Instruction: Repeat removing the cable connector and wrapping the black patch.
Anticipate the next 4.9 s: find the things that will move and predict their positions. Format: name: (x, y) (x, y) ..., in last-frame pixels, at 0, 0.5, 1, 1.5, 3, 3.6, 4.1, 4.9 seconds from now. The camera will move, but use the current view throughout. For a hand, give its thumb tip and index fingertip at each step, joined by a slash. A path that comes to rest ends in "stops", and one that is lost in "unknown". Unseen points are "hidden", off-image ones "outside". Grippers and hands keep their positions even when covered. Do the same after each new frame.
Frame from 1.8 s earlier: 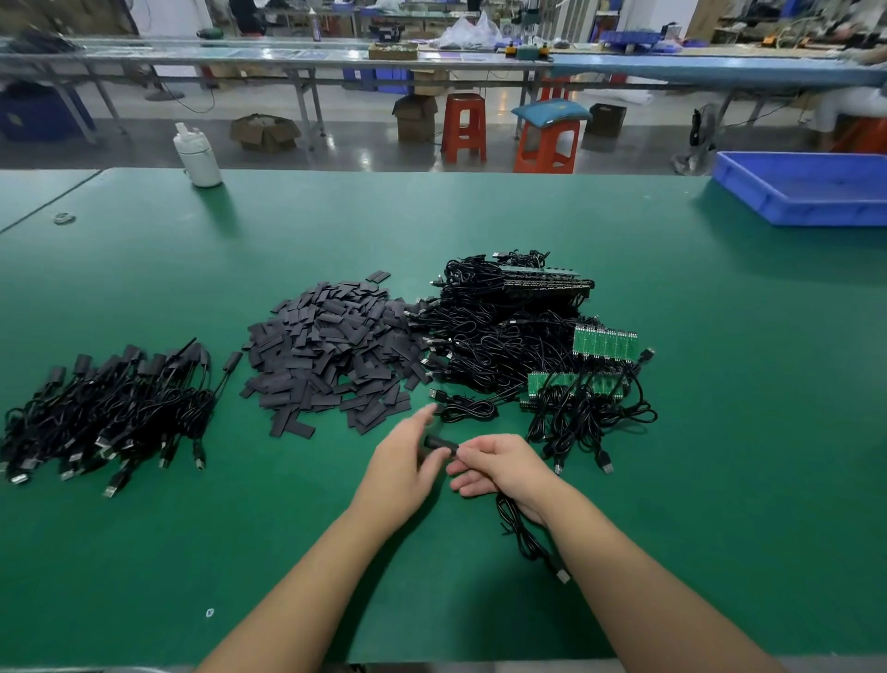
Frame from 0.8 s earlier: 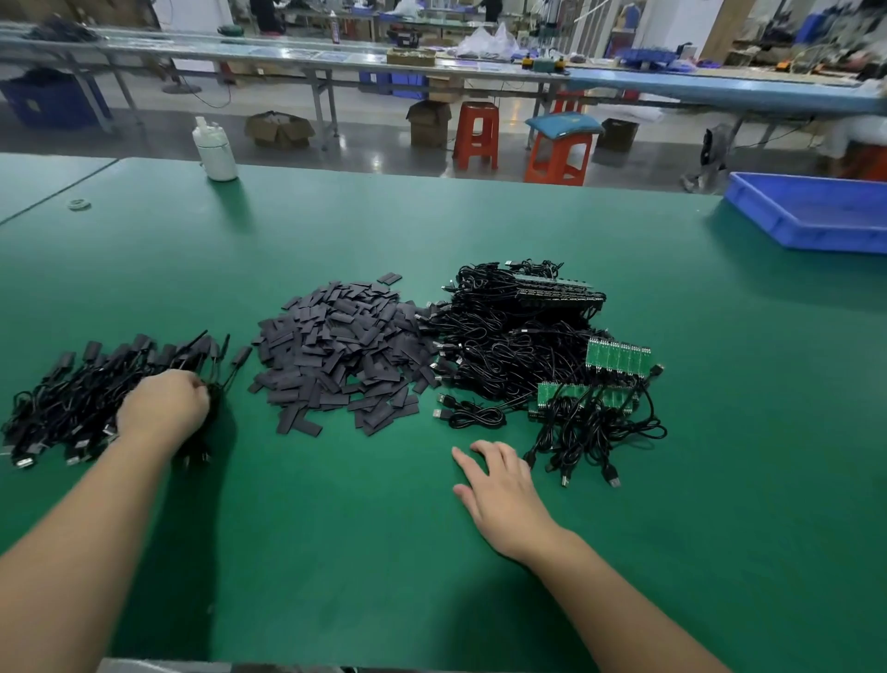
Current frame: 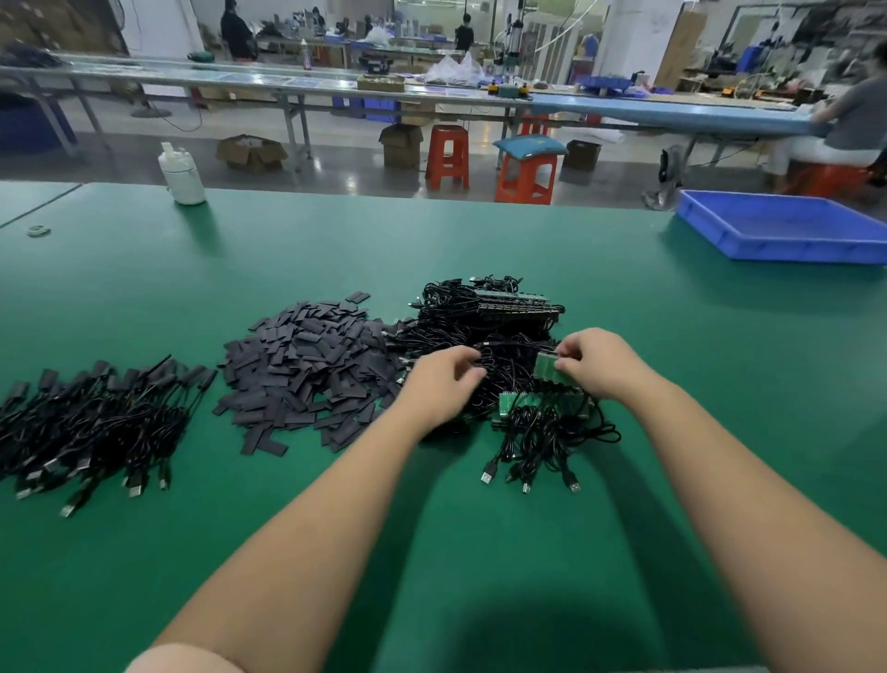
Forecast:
green circuit board strip with cables: (553, 369) (535, 376) (534, 377) (542, 392) (585, 384) stops
black USB cable with circuit board: hidden hidden (489, 439) (411, 419) (471, 506) stops
flat black sleeve: hidden hidden hidden hidden (394, 454) (399, 463) (401, 462) (416, 473)
left hand: (483, 371)/(481, 358) (524, 379)/(516, 403) (493, 361)/(483, 394) (447, 327)/(439, 349) (387, 456)/(397, 450) (395, 461)/(400, 446) (396, 463)/(403, 453) (417, 472)/(424, 467)
right hand: (556, 362)/(555, 360) (530, 361)/(529, 372) (527, 355)/(527, 364) (519, 331)/(506, 330) (423, 461)/(413, 471) (428, 462)/(419, 480) (428, 462)/(420, 481) (423, 473)/(417, 489)

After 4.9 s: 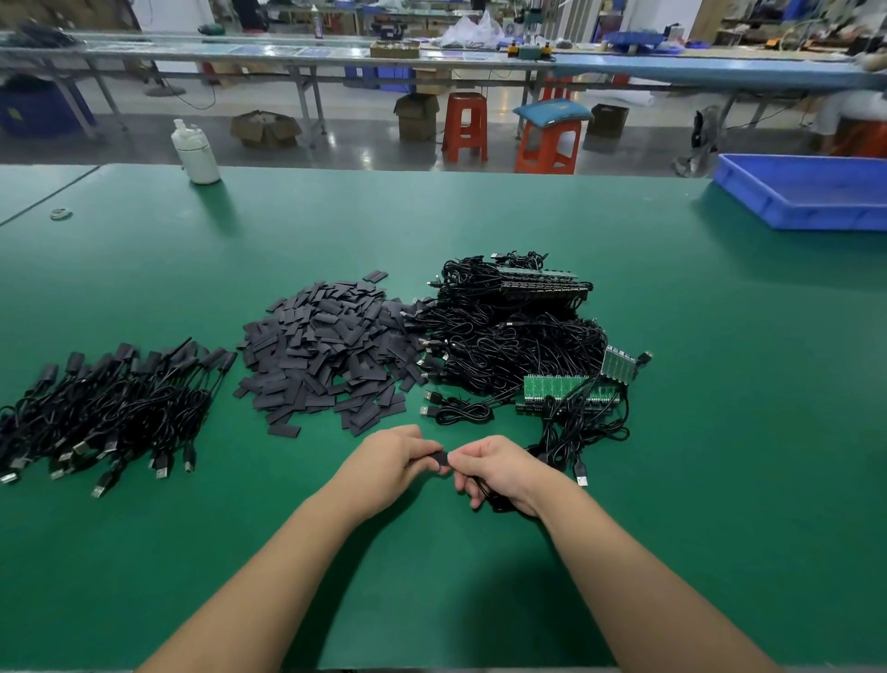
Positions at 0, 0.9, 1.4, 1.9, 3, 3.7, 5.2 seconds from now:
green circuit board strip with cables: (617, 366) (617, 366) (617, 366) (617, 366) (617, 366) (617, 366) (569, 363)
black USB cable with circuit board: (498, 497) (529, 504) (531, 507) (537, 518) (479, 487) (269, 430) hidden
flat black sleeve: (438, 458) (444, 469) (450, 473) (451, 462) (439, 405) (284, 397) hidden
left hand: (439, 458)/(446, 452) (443, 474)/(445, 464) (445, 477)/(451, 464) (447, 467)/(452, 452) (437, 441)/(431, 415) (281, 396)/(278, 395) (552, 358)/(547, 377)
right hand: (445, 458)/(440, 474) (452, 469)/(448, 478) (456, 473)/(452, 478) (460, 462)/(454, 479) (449, 423)/(438, 429) (455, 454)/(450, 451) (556, 347)/(559, 359)

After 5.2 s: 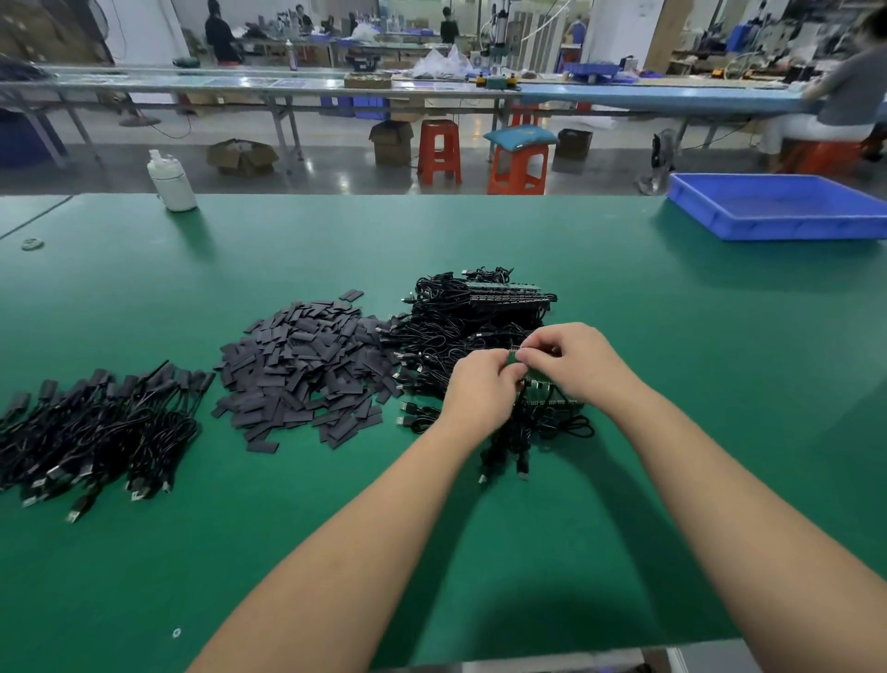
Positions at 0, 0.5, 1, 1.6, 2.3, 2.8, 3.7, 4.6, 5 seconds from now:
green circuit board strip with cables: (529, 366) (516, 367) (562, 388) (610, 394) stops
black USB cable with circuit board: hidden (481, 431) (418, 425) (469, 474) (496, 506) (478, 493) (483, 508) stops
flat black sleeve: hidden hidden hidden hidden (296, 417) (295, 418) (393, 462) (398, 466) (399, 468)
left hand: (514, 363)/(511, 381) (477, 351)/(483, 367) (429, 347)/(423, 364) (423, 407)/(426, 401) (298, 426)/(299, 406) (301, 421)/(298, 417) (401, 467)/(401, 451) (401, 474)/(405, 457) (402, 474)/(409, 458)
right hand: (518, 352)/(519, 363) (507, 344)/(503, 356) (546, 351)/(553, 325) (427, 402)/(424, 426) (424, 468)/(425, 481) (438, 456)/(431, 467) (436, 460)/(427, 468) (434, 466)/(425, 474) (432, 465)/(425, 478)

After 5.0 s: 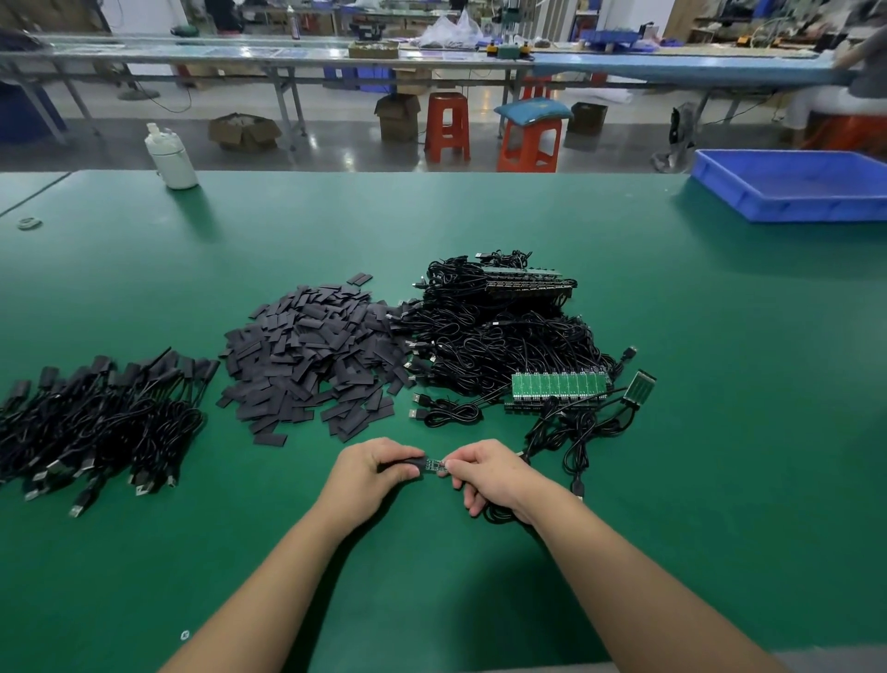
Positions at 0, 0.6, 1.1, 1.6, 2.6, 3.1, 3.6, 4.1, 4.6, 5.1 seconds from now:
black USB cable with circuit board: (499, 511) (499, 511) (499, 511) (498, 513) (503, 514) (503, 513) (500, 510) (501, 510) (500, 511) (443, 474)
flat black sleeve: (413, 465) (416, 460) (419, 462) (424, 468) (434, 466) (439, 463) (441, 461) (444, 463) (440, 456) (402, 400)
left hand: (416, 471)/(423, 454) (420, 468)/(427, 450) (424, 470)/(432, 450) (429, 475)/(437, 458) (437, 470)/(448, 464) (442, 469)/(452, 457) (441, 455)/(442, 448) (441, 455)/(438, 457) (429, 457)/(444, 412) (422, 440)/(437, 426)
right hand: (447, 461)/(440, 475) (449, 460)/(443, 472) (449, 460)/(443, 473) (446, 464)/(440, 475) (447, 463)/(439, 472) (447, 462)/(440, 470) (451, 462)/(445, 474) (451, 464)/(446, 480) (451, 459)/(447, 476) (414, 416)/(405, 423)

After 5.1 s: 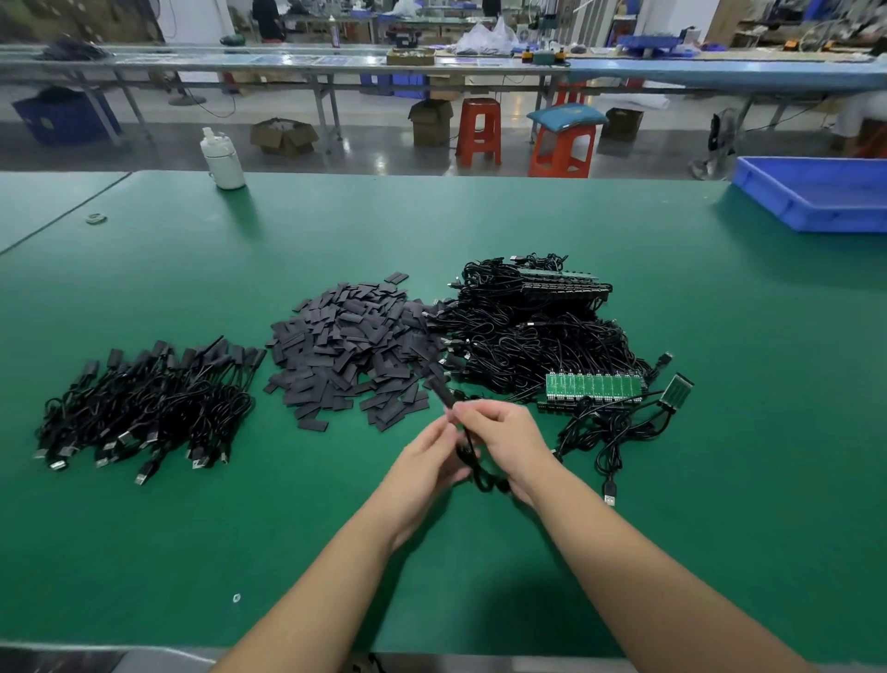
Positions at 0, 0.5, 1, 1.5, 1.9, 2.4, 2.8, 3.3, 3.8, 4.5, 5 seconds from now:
green circuit board strip with cables: (675, 393) (675, 393) (661, 400) (668, 456) (691, 496) (627, 446) (616, 380) (607, 377) (641, 354) (615, 373) (615, 373)
black USB cable with circuit board: (478, 465) (344, 450) (208, 421) hidden hidden hidden hidden hidden hidden hidden hidden
black USB cable with circuit board: hidden hidden hidden hidden hidden hidden hidden (549, 454) (566, 444) (509, 436) (544, 469)
left hand: (459, 431)/(473, 418) (356, 405)/(360, 409) (198, 406)/(185, 398) (425, 394)/(429, 377) (622, 488)/(617, 443) (616, 456)/(607, 458) (584, 375)/(586, 399) (572, 375)/(566, 386) (558, 348)/(558, 358) (530, 357)/(519, 351) (432, 387)/(433, 397)
right hand: (452, 408)/(443, 413) (475, 399)/(472, 398) (656, 397)/(647, 367) (704, 414)/(671, 395) (674, 439)/(681, 452) (645, 430)/(623, 427) (594, 365)/(597, 369) (569, 361)/(575, 372) (590, 347)/(600, 359) (545, 326)/(521, 341) (483, 395)/(474, 415)

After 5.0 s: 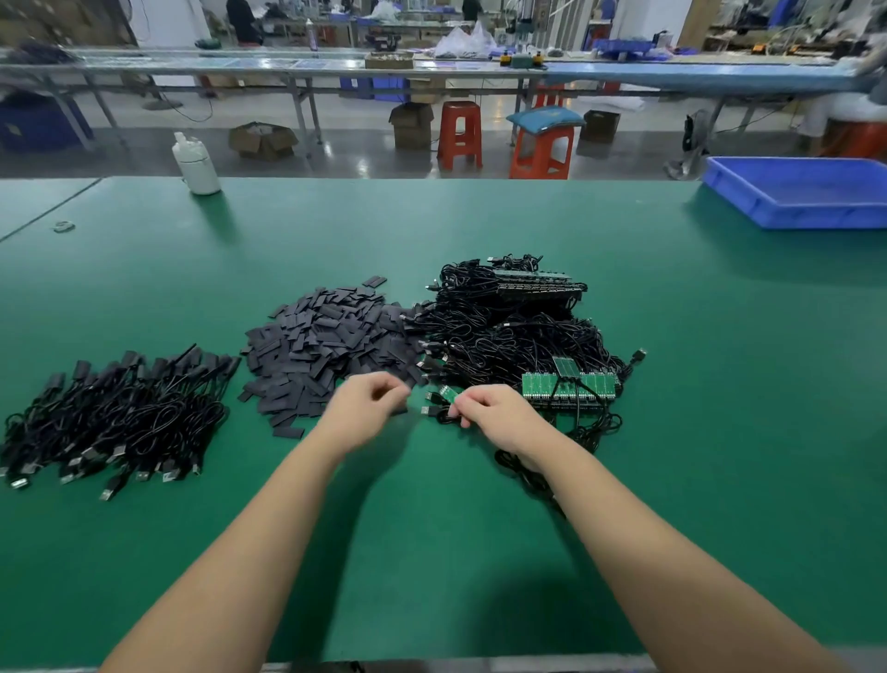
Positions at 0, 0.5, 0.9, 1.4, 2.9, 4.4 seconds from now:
black USB cable with circuit board: (520, 469) (495, 491) (504, 497) (513, 503) (518, 507) (531, 520)
flat black sleeve: (288, 432) (289, 436) (383, 438) (425, 442) (438, 455) (446, 466)
left hand: (408, 391)/(409, 400) (288, 437)/(289, 433) (375, 426)/(388, 431) (430, 448)/(430, 423) (435, 452)/(443, 449) (446, 465)/(453, 459)
right hand: (459, 397)/(450, 417) (445, 437)/(433, 455) (449, 444)/(437, 459) (450, 444)/(439, 463) (449, 453)/(441, 475) (452, 463)/(443, 473)

